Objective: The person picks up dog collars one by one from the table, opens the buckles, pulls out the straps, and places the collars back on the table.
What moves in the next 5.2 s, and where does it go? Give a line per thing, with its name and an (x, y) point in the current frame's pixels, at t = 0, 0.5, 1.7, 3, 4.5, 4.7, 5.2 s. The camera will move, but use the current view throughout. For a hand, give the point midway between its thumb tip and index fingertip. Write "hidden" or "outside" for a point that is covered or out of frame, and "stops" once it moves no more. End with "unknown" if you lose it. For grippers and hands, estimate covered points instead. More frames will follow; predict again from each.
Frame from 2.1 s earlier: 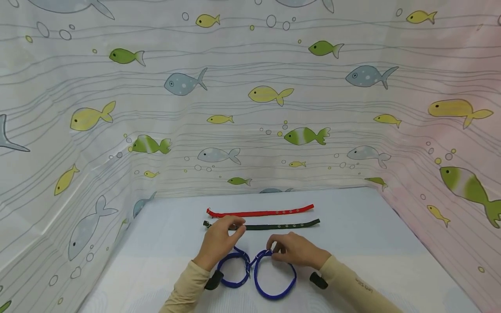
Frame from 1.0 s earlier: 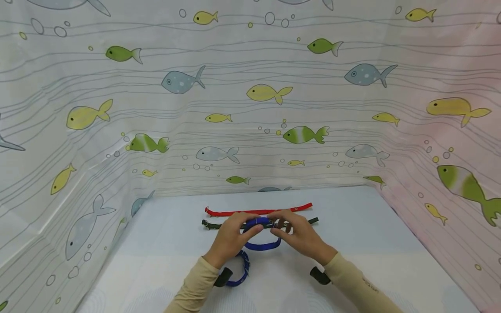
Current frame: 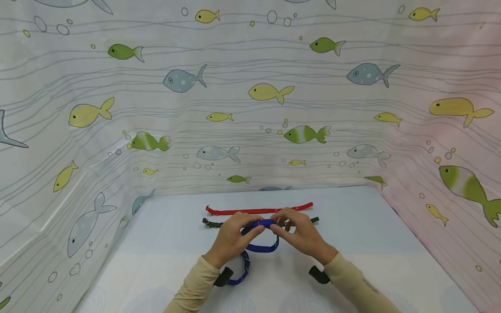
blue dog collar: (261, 235) (262, 231) (261, 233) (265, 227) (272, 233) (273, 238) (269, 238)

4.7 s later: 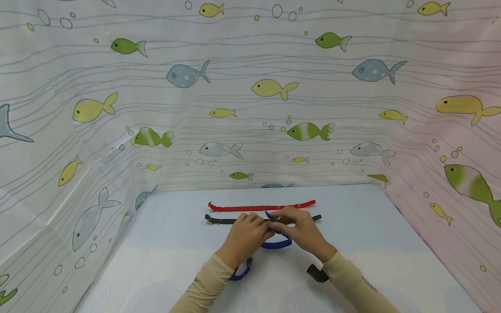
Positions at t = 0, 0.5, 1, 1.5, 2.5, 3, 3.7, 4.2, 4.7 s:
left hand: (267, 232) (265, 233) (263, 228) (261, 225) stops

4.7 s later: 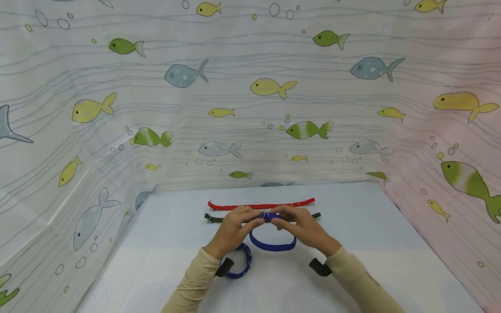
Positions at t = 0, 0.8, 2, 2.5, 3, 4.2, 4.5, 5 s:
blue dog collar: (272, 231) (269, 234) (262, 233) stops
left hand: (259, 220) (255, 218) (222, 207) (215, 214) (207, 220) (225, 227) (237, 236) (235, 247)
right hand: (267, 221) (266, 221) (300, 208) (305, 215) (313, 218) (312, 216) (306, 218) (299, 220)

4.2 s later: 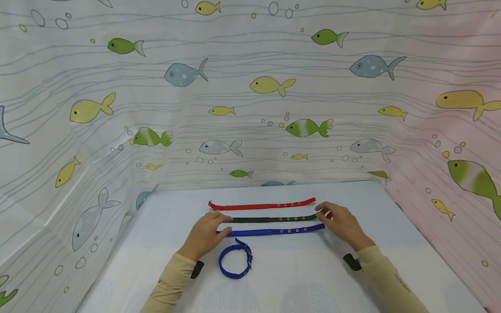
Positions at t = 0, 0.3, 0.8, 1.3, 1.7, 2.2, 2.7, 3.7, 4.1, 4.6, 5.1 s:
blue dog collar: (236, 261) (236, 261) (236, 261) (237, 258) (238, 258) (247, 239) (256, 234) (262, 239) stops
left hand: (226, 226) (238, 236) (236, 247) (234, 247) (237, 246) (244, 230) (254, 227) (260, 235) stops
right hand: (313, 215) (307, 217) (301, 219) (295, 219) (287, 221) (267, 228) (260, 228) (262, 234) (262, 233) stops

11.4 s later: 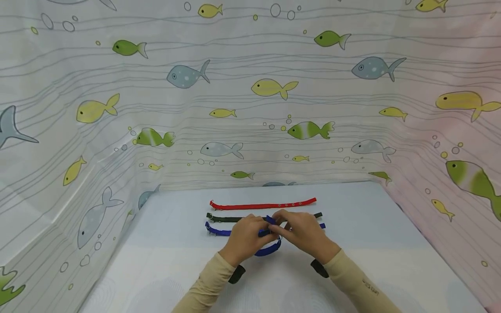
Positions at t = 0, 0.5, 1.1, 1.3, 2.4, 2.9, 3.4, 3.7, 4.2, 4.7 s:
blue dog collar: (268, 238) (267, 239) (267, 230) (267, 228) (270, 221) (273, 220) (274, 228) (275, 231) (269, 227) (267, 224)
left hand: (270, 236) (271, 235) (267, 228) (266, 227) (267, 224) (264, 224) (265, 223) (270, 226) (265, 228) (260, 223)
right hand: (267, 227) (270, 230) (269, 223) (270, 222) (273, 217) (271, 217) (270, 219) (270, 219) (271, 218) (270, 225)

